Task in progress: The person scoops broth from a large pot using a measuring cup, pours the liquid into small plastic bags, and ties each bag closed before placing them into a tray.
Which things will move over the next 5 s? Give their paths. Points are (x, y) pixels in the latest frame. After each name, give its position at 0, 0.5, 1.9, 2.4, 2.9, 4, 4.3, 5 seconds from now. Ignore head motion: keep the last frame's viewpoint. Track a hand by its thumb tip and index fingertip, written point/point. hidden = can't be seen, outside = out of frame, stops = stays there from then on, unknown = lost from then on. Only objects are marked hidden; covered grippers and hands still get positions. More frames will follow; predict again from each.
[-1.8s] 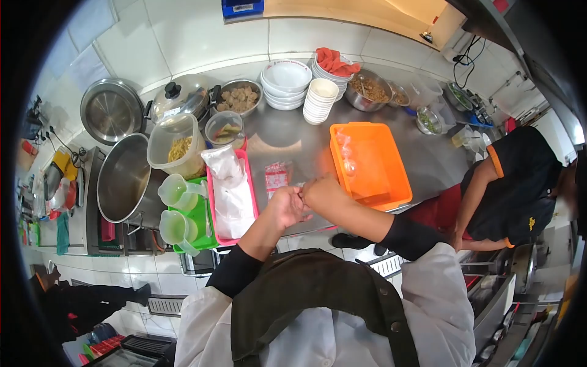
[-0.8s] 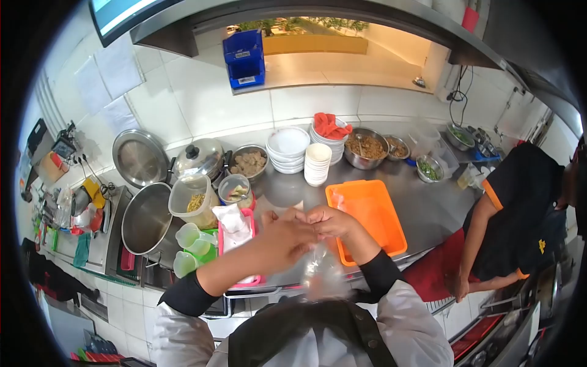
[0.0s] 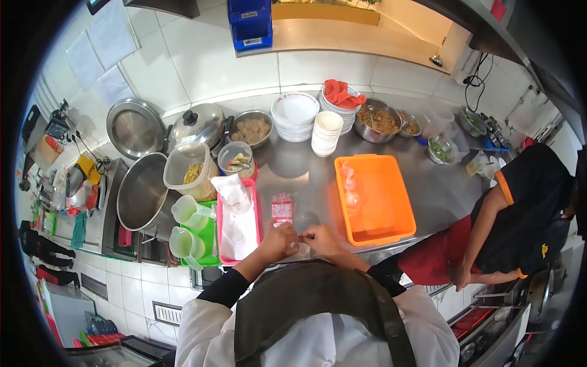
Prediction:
small clear plastic bag: (301, 246) (302, 239) (312, 235) (304, 231) (303, 230) (303, 239) (300, 240) (310, 239)
left hand: (294, 247)/(295, 244) (300, 235)/(298, 234) (307, 235)/(306, 233) (305, 231)/(302, 232) (300, 233)/(301, 230) (300, 235)/(300, 232) (297, 236)/(297, 233) (309, 234)/(309, 231)
right hand: (302, 240)/(300, 236) (308, 233)/(307, 231) (308, 238)/(305, 230) (311, 238)/(315, 218) (307, 234)/(308, 228) (304, 234)/(304, 232) (303, 235)/(302, 233) (313, 229)/(311, 227)

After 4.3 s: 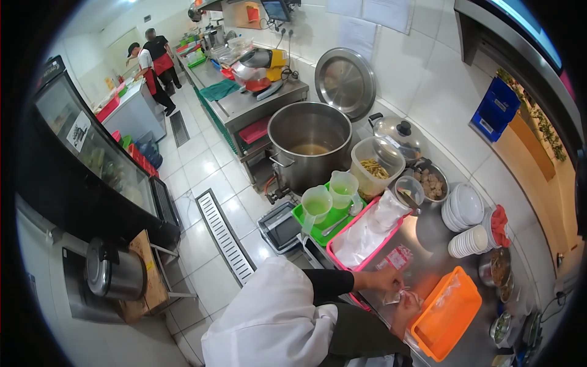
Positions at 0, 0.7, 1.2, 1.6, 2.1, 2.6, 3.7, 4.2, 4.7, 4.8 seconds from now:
small clear plastic bag: (396, 295) (397, 300) (398, 300) (398, 300) (400, 299) (403, 301) (417, 300) (458, 306) (438, 315) (438, 313)
left hand: (398, 291)/(399, 289) (402, 297)/(404, 295) (404, 296)/(402, 294) (405, 299)/(403, 297) (404, 298)/(400, 299) (406, 298)/(404, 298) (431, 297)/(422, 294) (447, 287)/(445, 286) (392, 294)/(393, 294) (390, 297)/(390, 297)
right hand: (403, 295)/(403, 293) (406, 296)/(406, 294) (403, 299)/(407, 296) (403, 297)/(406, 297) (401, 297)/(407, 295) (405, 296)/(406, 294) (420, 297)/(425, 292) (465, 310)/(466, 309) (441, 317)/(442, 315) (439, 315)/(441, 313)

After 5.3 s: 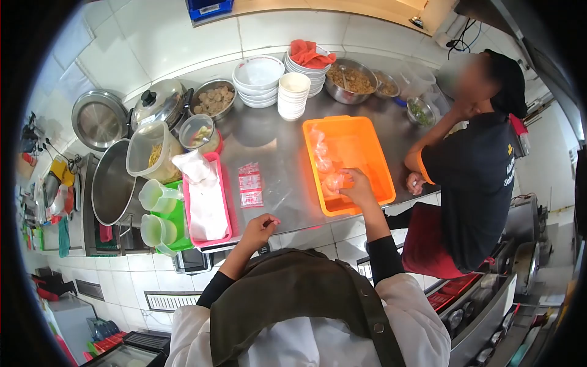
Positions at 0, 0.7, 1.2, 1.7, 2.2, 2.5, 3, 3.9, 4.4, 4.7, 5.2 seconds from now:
small clear plastic bag: (276, 195) (276, 195) (291, 193) (278, 206) (282, 189) (296, 198) (291, 212) (294, 223) (296, 222) (296, 202) (290, 211)
left hand: (275, 224)/(277, 223) (274, 222)/(273, 213) (282, 197)/(283, 192) (246, 204)/(234, 190) (271, 211)/(257, 200) (304, 229)/(298, 222) (275, 215)/(280, 216) (294, 233)/(295, 218) (287, 223)/(287, 219) (275, 224)/(278, 223) (285, 232)/(290, 227)
right hand: (337, 191)/(340, 171) (325, 190)/(333, 170) (328, 209)/(336, 190) (305, 211)/(296, 204) (302, 205)/(306, 199) (296, 213)/(305, 219) (299, 221)/(310, 226) (298, 226)/(295, 229) (291, 227)/(298, 208) (301, 222)/(307, 212) (432, 217)/(437, 216)

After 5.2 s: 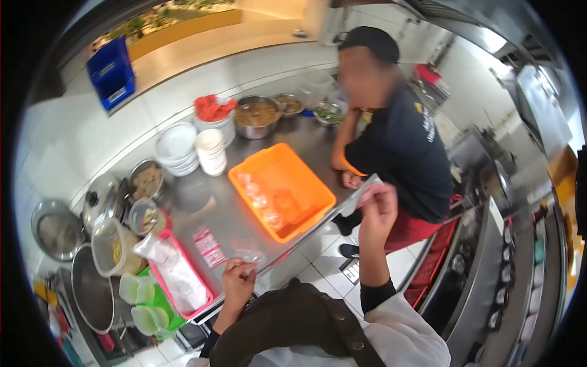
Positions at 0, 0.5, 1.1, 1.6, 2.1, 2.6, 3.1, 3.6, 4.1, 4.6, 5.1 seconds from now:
small clear plastic bag: (247, 253) (244, 276) (246, 263) (247, 272) (248, 271) (246, 268) (239, 281) (231, 278) (230, 293) (229, 307) (223, 297)
translucent plastic measuring cup: (135, 289) (135, 289) (135, 289) (135, 289) (135, 289) (135, 289) (135, 289) (135, 289) (135, 289) (133, 288) (136, 271)
left hand: (251, 272)/(253, 265) (246, 281)/(247, 265) (249, 280)/(248, 273) (244, 281)/(246, 271) (246, 280)/(249, 270) (248, 280)/(247, 269) (235, 282)/(235, 274) (225, 285)/(228, 276) (228, 295)/(230, 285) (224, 311)/(227, 304) (219, 304)/(218, 294)
right hand: (358, 202)/(362, 199) (252, 279)/(247, 275) (254, 277)/(254, 270) (256, 275)/(255, 272) (254, 279)/(254, 275) (256, 279)/(255, 276) (239, 281)/(237, 277) (236, 282)/(233, 271) (183, 297)/(180, 289) (140, 295)/(139, 284) (147, 281)/(147, 272)

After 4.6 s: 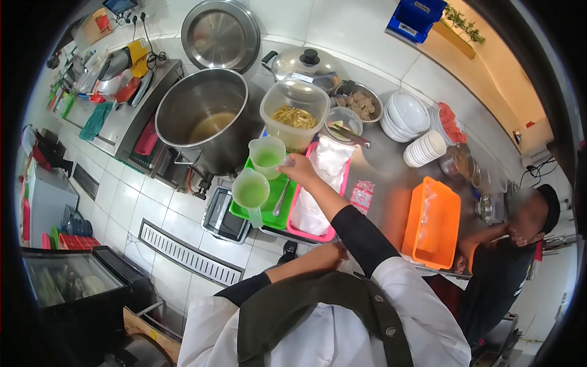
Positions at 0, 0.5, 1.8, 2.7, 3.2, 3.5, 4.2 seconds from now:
small clear plastic bag: (347, 263) (364, 256) hidden hidden (410, 252) (413, 255) (399, 249)
translucent plastic measuring cup: (268, 155) (331, 162) (414, 260) (416, 270) (417, 276) stops
left hand: (339, 262)/(347, 259) (354, 257)/(362, 250) (399, 247)/(406, 240) unknown
right hand: (277, 171)/(283, 161) (348, 187)/(350, 178) (416, 279)/(420, 275) unknown

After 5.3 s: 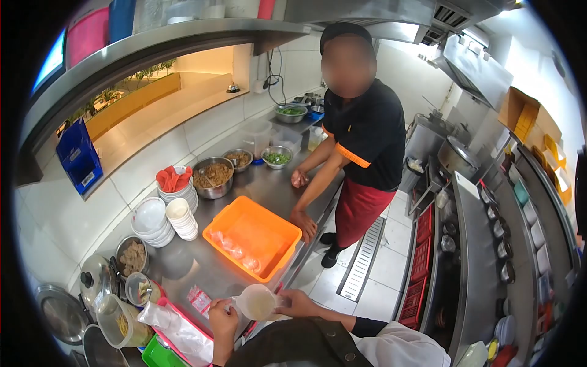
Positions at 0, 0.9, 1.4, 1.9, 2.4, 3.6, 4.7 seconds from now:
translucent plastic measuring cup: (257, 302) (257, 302) (258, 302) (253, 303) (251, 300) (246, 300) (240, 298)
right hand: (274, 311)/(276, 301) (273, 312)/(276, 302) (274, 312)/(278, 302) (269, 311)/(274, 305) (266, 308)/(270, 300) (256, 306)/(258, 294) (251, 304)/(256, 293)

